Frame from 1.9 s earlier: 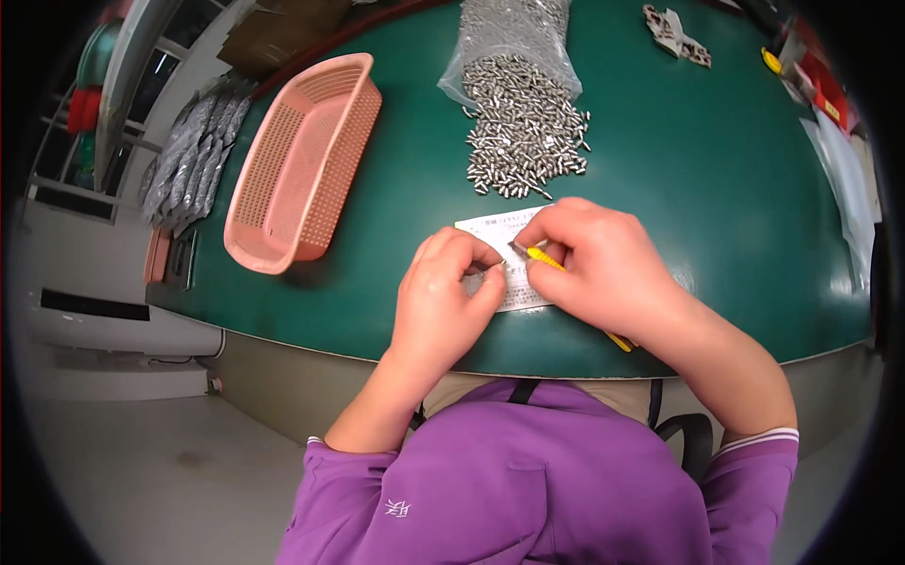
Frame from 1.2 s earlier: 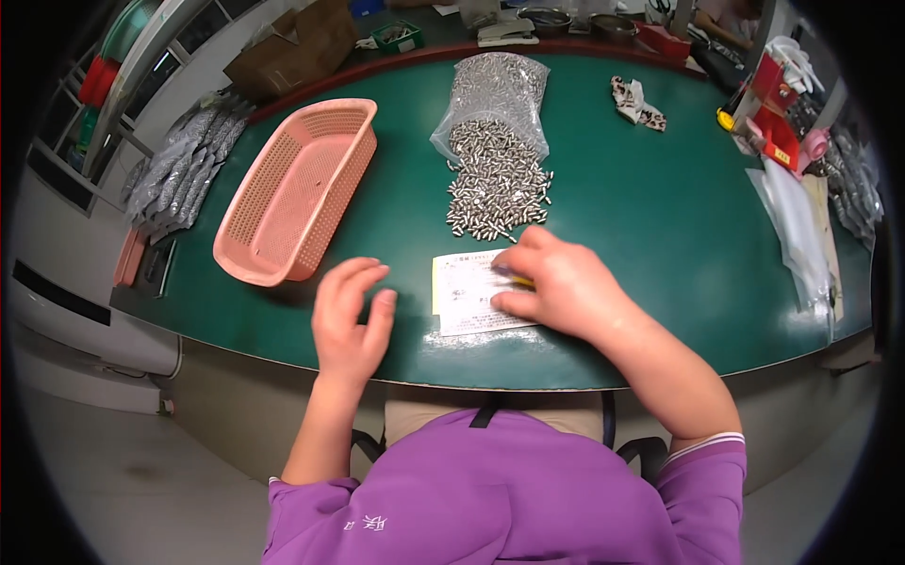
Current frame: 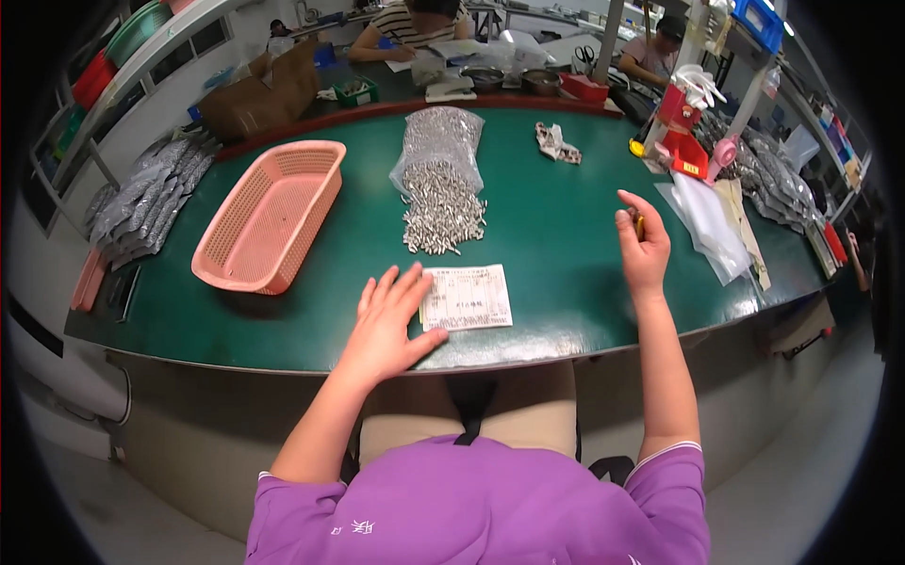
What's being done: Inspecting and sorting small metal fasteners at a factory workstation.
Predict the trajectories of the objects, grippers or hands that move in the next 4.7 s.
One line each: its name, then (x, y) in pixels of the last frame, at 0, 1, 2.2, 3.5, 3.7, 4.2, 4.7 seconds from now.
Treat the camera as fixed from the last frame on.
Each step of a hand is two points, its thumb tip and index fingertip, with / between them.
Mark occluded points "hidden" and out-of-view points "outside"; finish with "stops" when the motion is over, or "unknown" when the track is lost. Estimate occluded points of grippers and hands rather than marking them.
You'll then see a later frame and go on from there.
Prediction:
yellow utility knife: (639, 226) (650, 227) (689, 379) (588, 369) (567, 355) (589, 263) (459, 173)
pink plastic basket: (270, 216) (270, 216) (537, 288) (493, 391) (473, 389) (472, 401) (472, 401)
left hand: (443, 333)/(426, 276) (424, 294)/(404, 251) (358, 321)/(348, 278) (432, 421)/(435, 410) (416, 425)/(418, 413) (395, 284)/(406, 273) (439, 181)/(429, 168)
right hand: (619, 210)/(619, 195) (631, 224)/(625, 230) (705, 387)/(678, 314) (564, 380)/(566, 355) (543, 362)/(543, 357) (559, 272)/(545, 262) (465, 183)/(455, 167)

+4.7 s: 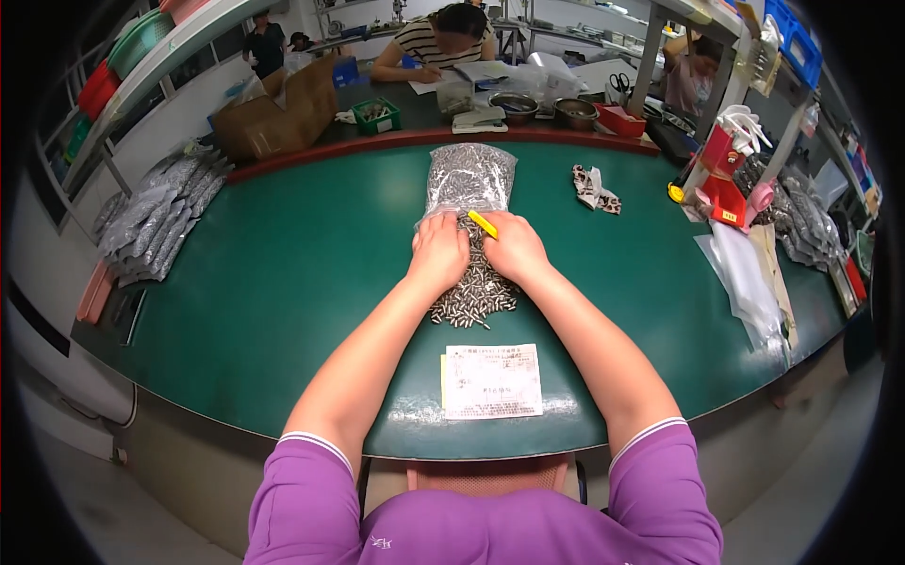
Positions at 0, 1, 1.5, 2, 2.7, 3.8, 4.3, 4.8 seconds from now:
yellow utility knife: (484, 225) (489, 276) (533, 414) (579, 407) (623, 323) (561, 292) (529, 308) (489, 408)
white paper slip: (492, 381) (492, 381) (493, 391) (513, 370) (563, 362) (533, 355) (508, 362) (492, 373)
yellow paper label: (443, 381) (443, 381) (443, 381) (443, 381) (443, 381) (443, 381) (443, 381) (441, 402)
pile of small metal fasteners: (475, 285) (475, 316) (473, 308) (479, 308) (481, 310) (487, 313) (479, 317) (465, 310)
left hand: (462, 232)/(451, 215) (463, 272)/(475, 262) (411, 253)/(393, 236) (447, 271)/(435, 249) (453, 273)/(440, 250) (472, 292)/(461, 256) (476, 292)/(464, 258) (397, 234)/(399, 218)
right hand: (490, 236)/(480, 217) (489, 289)/(477, 272) (525, 425)/(511, 383) (571, 378)/(560, 363) (602, 348)/(596, 333) (550, 326)/(541, 318) (520, 332)/(522, 315) (489, 426)/(475, 387)

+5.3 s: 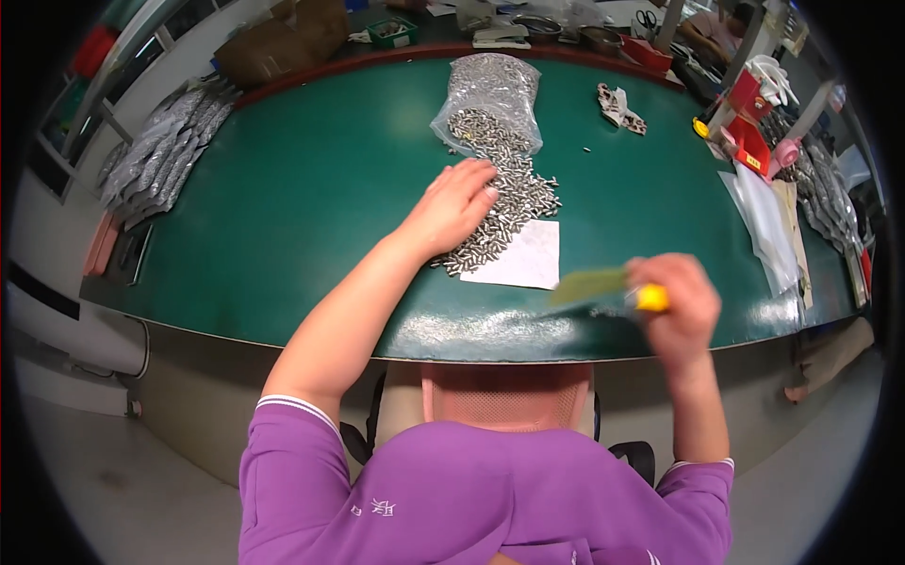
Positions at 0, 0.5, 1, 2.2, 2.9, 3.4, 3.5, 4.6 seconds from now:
yellow utility knife: (649, 298) (645, 247) (554, 323) (655, 46) (574, 132) (588, 179) (589, 182) (606, 166)
yellow paper label: (591, 285) (653, 195) stops
leopard-print cloth strip: (619, 109) (619, 109) (619, 109) (606, 76) (286, 202) (261, 127) (266, 127) (251, 123)
left hand: (491, 193)/(492, 169) (517, 234)/(532, 198) (518, 237)/(541, 209) (435, 108)/(421, 93) (268, 158)/(281, 161) (281, 156)/(265, 143) (275, 156)/(268, 147) (276, 147)/(260, 134)
right hand: (642, 284)/(639, 272) (634, 256)/(628, 232) (561, 319)/(544, 293) (633, 40)/(631, 37) (543, 135)/(531, 124) (559, 189)/(551, 178) (561, 191)/(553, 180) (575, 163)/(568, 156)

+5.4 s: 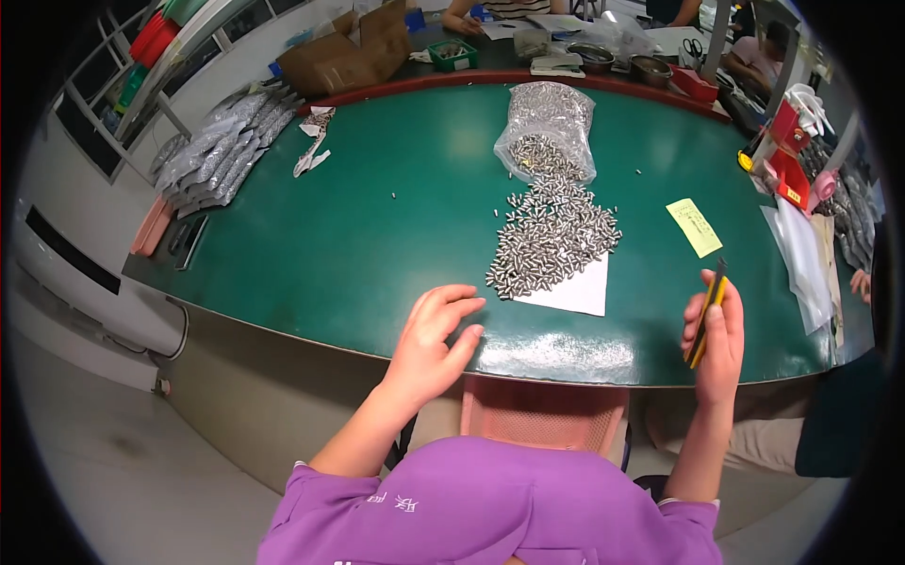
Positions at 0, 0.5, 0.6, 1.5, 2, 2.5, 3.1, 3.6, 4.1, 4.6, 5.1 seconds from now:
yellow utility knife: (710, 311) (702, 310) (696, 309) (615, 280) (576, 306) (558, 322) (583, 329) (587, 157) (578, 164) (585, 184) (593, 191)
white paper slip: (575, 287) (575, 287) (575, 287) (575, 287) (566, 285) (566, 283) (573, 302) stops
pile of small metal fasteners: (552, 237) (552, 237) (552, 237) (552, 237) (553, 235) (561, 236) (561, 251) (549, 256) stops
left hand: (474, 330)/(480, 304) (474, 310)/(473, 294) (487, 305)/(484, 295) (490, 282)/(486, 275) (510, 224)/(507, 217) (532, 242)/(528, 238) (533, 259)/(530, 253) (523, 172)/(519, 168) (506, 165)/(501, 161) (506, 190)/(501, 185) (504, 198)/(499, 192)
right hand: (714, 301)/(704, 272) (699, 311)/(700, 282) (693, 314)/(696, 285) (615, 302)/(620, 274) (580, 323)/(576, 293) (563, 339)/(559, 302) (574, 352)/(573, 315) (572, 179)/(588, 148) (573, 173)/(578, 167) (580, 196)/(586, 190) (581, 206)/(587, 187)

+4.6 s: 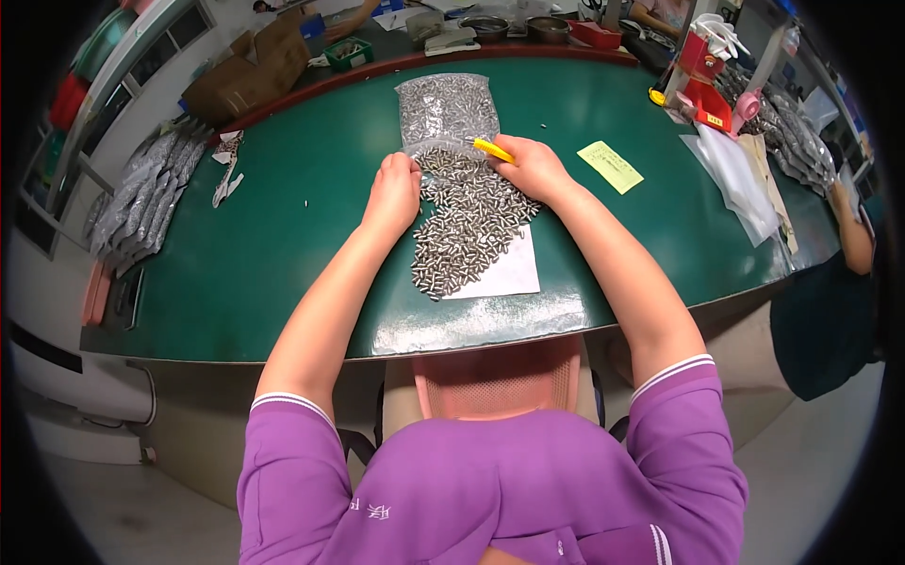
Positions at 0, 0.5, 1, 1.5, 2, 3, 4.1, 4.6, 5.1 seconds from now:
yellow utility knife: (493, 150) (502, 155) (542, 289) (518, 337) (522, 343) (588, 266) (527, 251) (596, 281) (520, 327)
white paper slip: (505, 270) (505, 270) (505, 270) (507, 275) (514, 279) (521, 281) stops
clear plastic bag of fasteners: (447, 117) (447, 123) (453, 139) stops
left hand: (416, 173)/(411, 170) (416, 180)/(410, 176) (406, 194)/(398, 190) (443, 284)/(438, 277) (459, 288)/(461, 282) (473, 313)/(471, 306) (492, 312)/(492, 303) (480, 310)/(485, 301) (481, 311)/(480, 306)
right hand: (490, 162)/(496, 155) (492, 172)/(496, 153) (534, 309)/(532, 257) (533, 350)/(512, 300) (533, 356)/(512, 309) (581, 282)/(582, 265) (531, 265)/(533, 249) (588, 308)/(572, 277) (538, 367)/(527, 313)

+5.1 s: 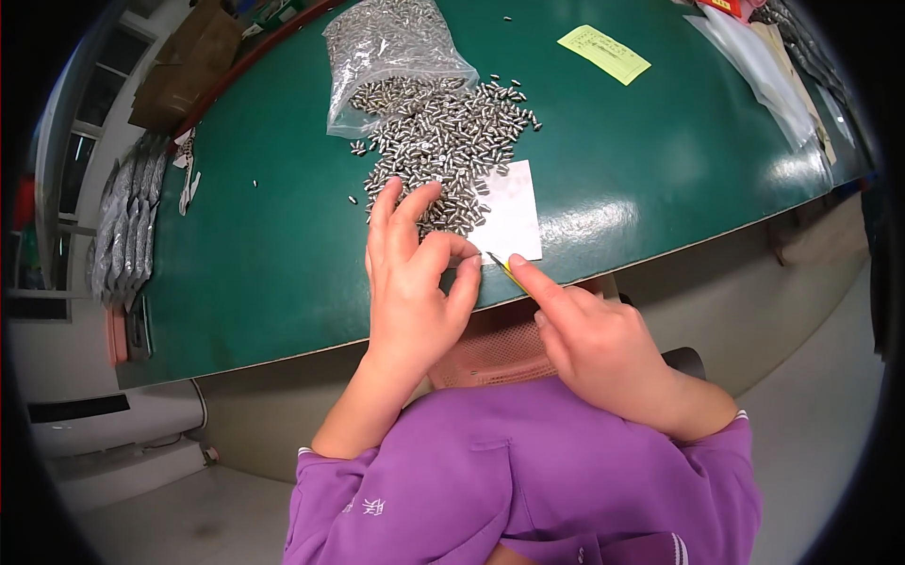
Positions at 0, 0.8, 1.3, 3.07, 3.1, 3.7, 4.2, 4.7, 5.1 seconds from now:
yellow utility knife: (513, 277) (495, 263) (506, 272) (502, 274) (502, 274) (491, 267) (490, 267) (503, 272) (495, 266)
small metal fastener: hidden hidden (459, 241) (465, 251) (467, 253) (470, 258) (483, 280) hidden hidden
left hand: (465, 259)/(460, 256) (465, 258)/(460, 260) (453, 248)/(446, 239) (461, 261)/(449, 252) (461, 260)/(450, 252) (457, 262)/(450, 261) (468, 283)/(463, 275) (460, 247)/(454, 238) (457, 257)/(452, 252)

